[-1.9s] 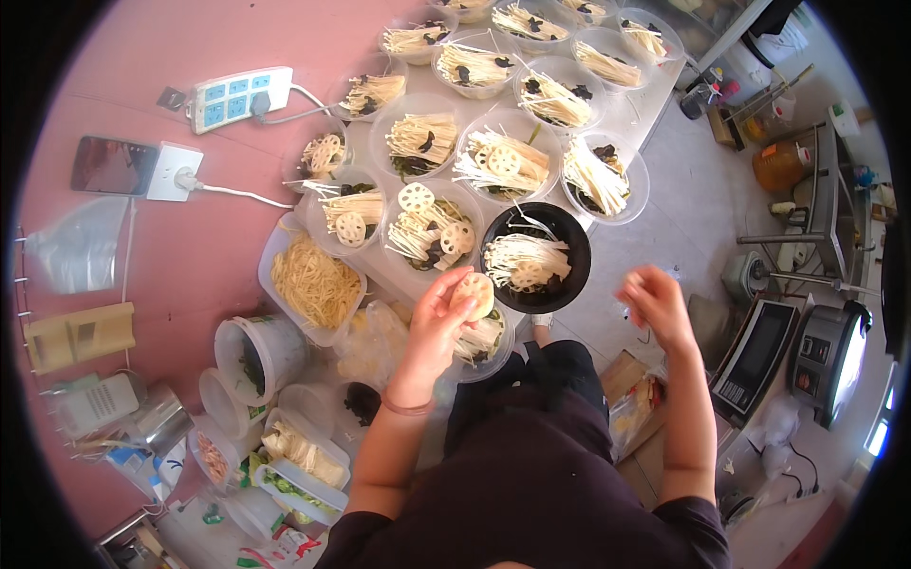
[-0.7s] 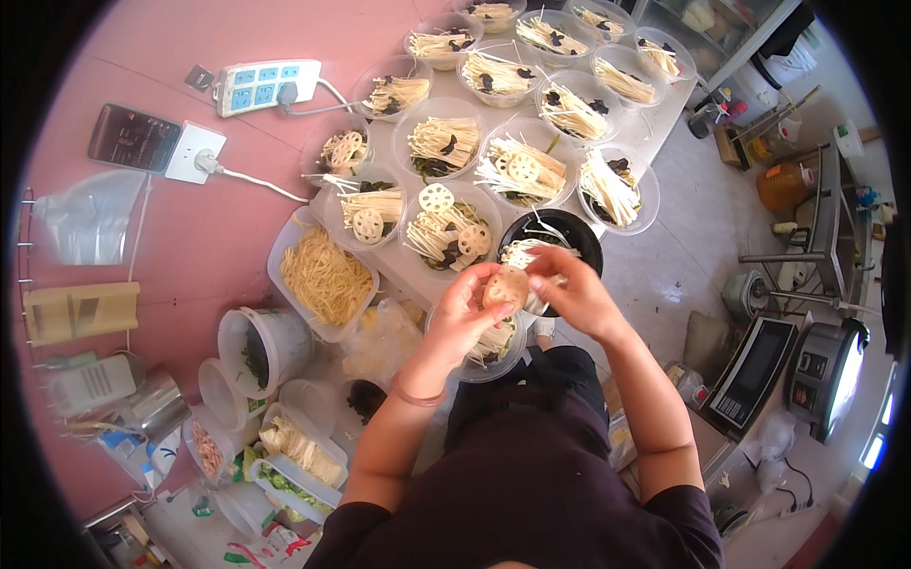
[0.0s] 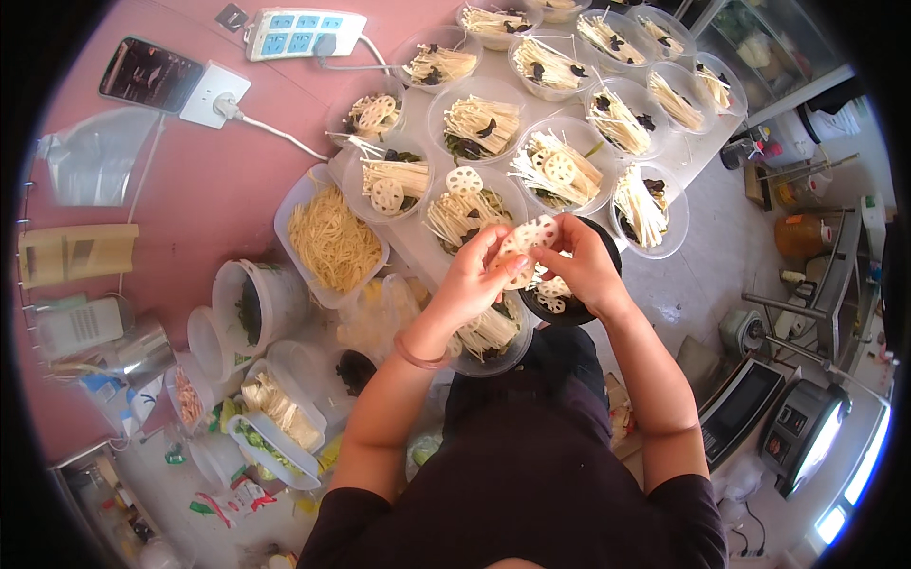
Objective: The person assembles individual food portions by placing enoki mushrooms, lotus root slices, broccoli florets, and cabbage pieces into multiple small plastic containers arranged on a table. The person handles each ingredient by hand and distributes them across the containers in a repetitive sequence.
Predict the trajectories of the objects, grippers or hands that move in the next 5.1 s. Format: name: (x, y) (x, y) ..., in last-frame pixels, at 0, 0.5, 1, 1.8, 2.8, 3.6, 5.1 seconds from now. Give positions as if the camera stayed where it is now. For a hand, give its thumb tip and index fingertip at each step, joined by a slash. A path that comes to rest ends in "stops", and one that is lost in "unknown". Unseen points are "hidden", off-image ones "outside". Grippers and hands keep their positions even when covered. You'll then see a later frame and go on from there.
bunch of lotus root slices: (524, 249) (417, 280) (452, 280) (503, 217) (484, 195) (443, 203) hidden
left hand: (520, 258)/(517, 248) (410, 271)/(416, 259) (447, 279)/(451, 276) (493, 226)/(493, 227) (476, 206)/(473, 194) (437, 210)/(435, 205) (362, 389)/(357, 380)
right hand: (533, 253)/(535, 235) (531, 327)/(525, 320) (548, 306)/(535, 279) (520, 210)/(513, 208) (496, 180)/(496, 183) (442, 33)/(460, 54) (328, 174)/(302, 168)

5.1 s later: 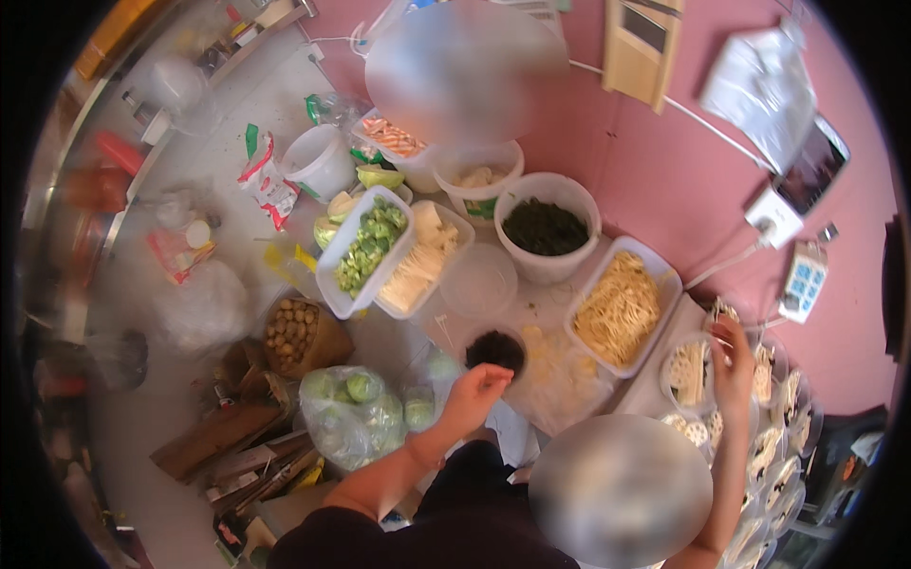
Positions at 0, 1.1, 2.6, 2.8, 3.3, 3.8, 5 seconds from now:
bunch of lotus root slices: hidden (506, 184) (657, 546) (668, 566) (682, 542) (700, 530) (727, 510)
left hand: (503, 383)/(509, 374) (400, 340)/(406, 336) (660, 554)/(676, 542) outside/(682, 560) (691, 538)/(694, 533) (706, 529)/(711, 522) (726, 521)/(733, 510)
right hand: (716, 343)/(720, 317) (505, 176)/(508, 171) (667, 553)/(669, 553) outside (678, 559)/(683, 555) (704, 551)/(705, 544) (741, 541)/(739, 534)

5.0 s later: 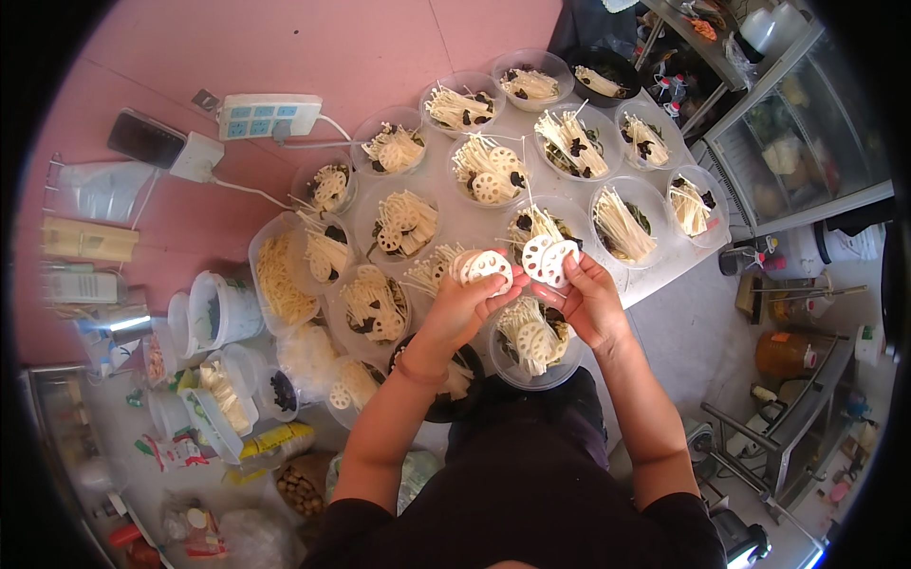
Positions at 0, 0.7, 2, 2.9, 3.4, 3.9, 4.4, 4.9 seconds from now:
bunch of lotus root slices: (485, 270) (489, 252) (597, 226) (584, 186) (542, 150) (520, 146) (470, 154) (517, 112)
left hand: (498, 279)/(504, 255) (504, 249)/(509, 243) (599, 223)/(606, 215) (575, 173)/(583, 167) (534, 136)/(542, 131) (508, 139)/(509, 130) (467, 156)/(470, 153) (451, 211)/(454, 206)
right hand: (569, 257)/(555, 256) (552, 242)/(561, 227) (619, 231)/(615, 224) (601, 186)/(601, 182) (590, 136)/(591, 122) (540, 142)/(537, 139) (487, 119)/(482, 113) (522, 90)/(517, 96)

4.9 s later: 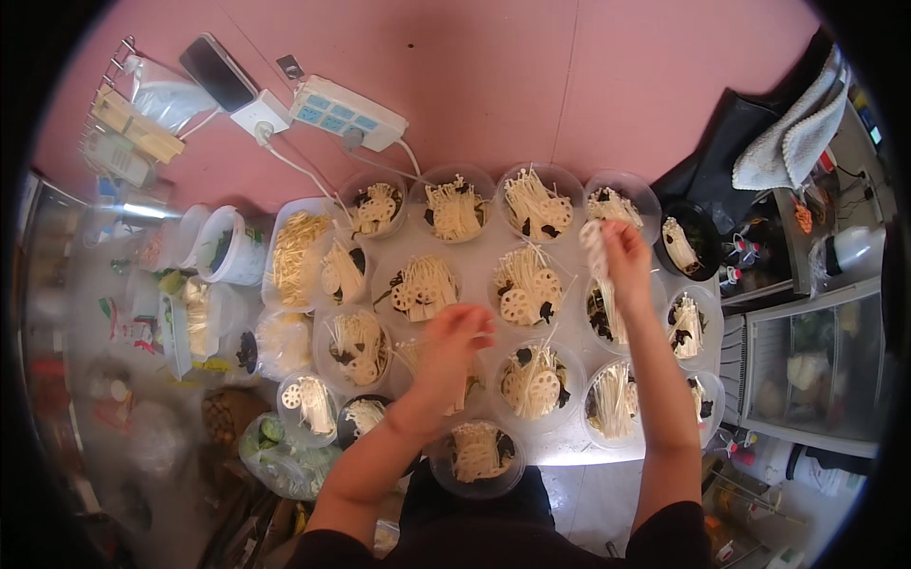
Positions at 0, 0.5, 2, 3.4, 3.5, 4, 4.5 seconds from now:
bunch of lotus root slices: hidden hidden hidden (190, 228) (189, 227) (226, 239) (217, 230)
left hand: (474, 315)/(480, 310) (250, 383)/(255, 380) (280, 461)/(282, 459) (276, 469)/(282, 465) (270, 467)/(276, 461) (278, 455)/(282, 456) (274, 446)/(279, 447)
right hand: (611, 226)/(604, 228) (576, 165)/(572, 164) (244, 240)/(245, 230) (186, 221)/(191, 216) (186, 222)/(191, 217) (234, 238)/(226, 231) (215, 235)/(218, 227)

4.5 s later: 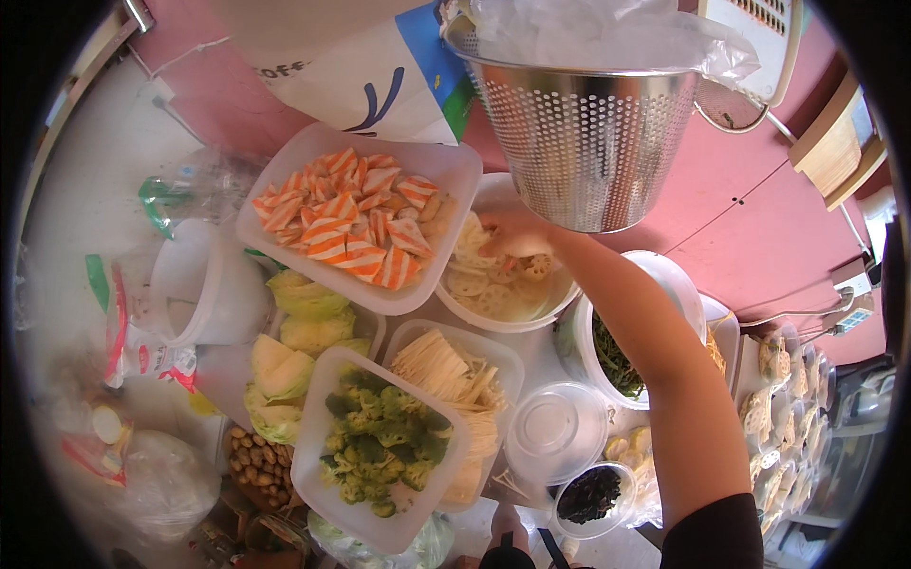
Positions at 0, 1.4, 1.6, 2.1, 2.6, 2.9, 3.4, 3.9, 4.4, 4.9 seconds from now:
bunch of lotus root slices: (477, 245) (547, 294) (722, 444) (793, 530) (806, 508) (814, 507) (815, 498) (818, 493) (823, 479) (822, 469)
left hand: (425, 558)/(423, 555) (450, 544)/(449, 538) (552, 564)/(554, 553) (786, 530)/(793, 520) (806, 493)/(803, 492) (810, 482)/(807, 481) (820, 486)/(821, 479) (815, 486)/(816, 478) (820, 463)/(820, 456) (821, 465)/(820, 461)
right hand: (482, 259)/(470, 237) (556, 325)/(561, 279) (727, 459)/(727, 423) (794, 539)/(798, 521) (809, 515)/(810, 507) (815, 511)/(817, 504) (818, 499)/(817, 490) (821, 493)/(821, 482) (827, 478)/(825, 470) (826, 470)/(826, 461)

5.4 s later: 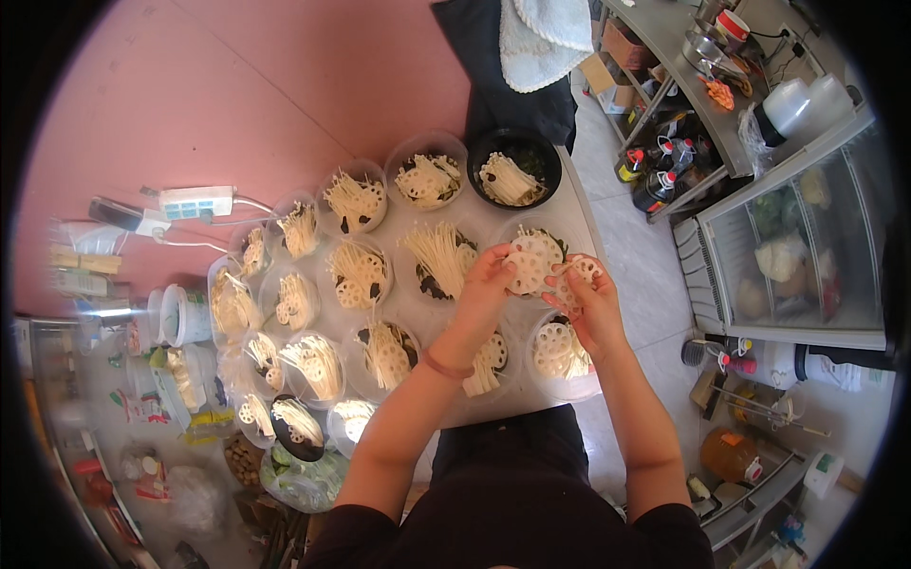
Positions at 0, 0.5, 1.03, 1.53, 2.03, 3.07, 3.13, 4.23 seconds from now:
bunch of lotus root slices: (572, 280) (584, 288) (579, 298) (546, 313) (531, 305) (462, 380) (458, 381) (436, 411)
left hand: (513, 264)/(516, 249) (508, 186)/(501, 167) (491, 147)/(477, 158) (434, 267)/(436, 264) (368, 370)/(372, 364) (398, 410)/(401, 401) (398, 411)/(400, 401) (411, 421)/(410, 414)
right hand: (572, 269)/(570, 257) (583, 278)/(580, 267) (577, 287)/(575, 276) (551, 301)/(539, 291) (515, 299)/(519, 291) (462, 352)/(452, 356) (457, 355)/(448, 358) (434, 397)/(432, 392)

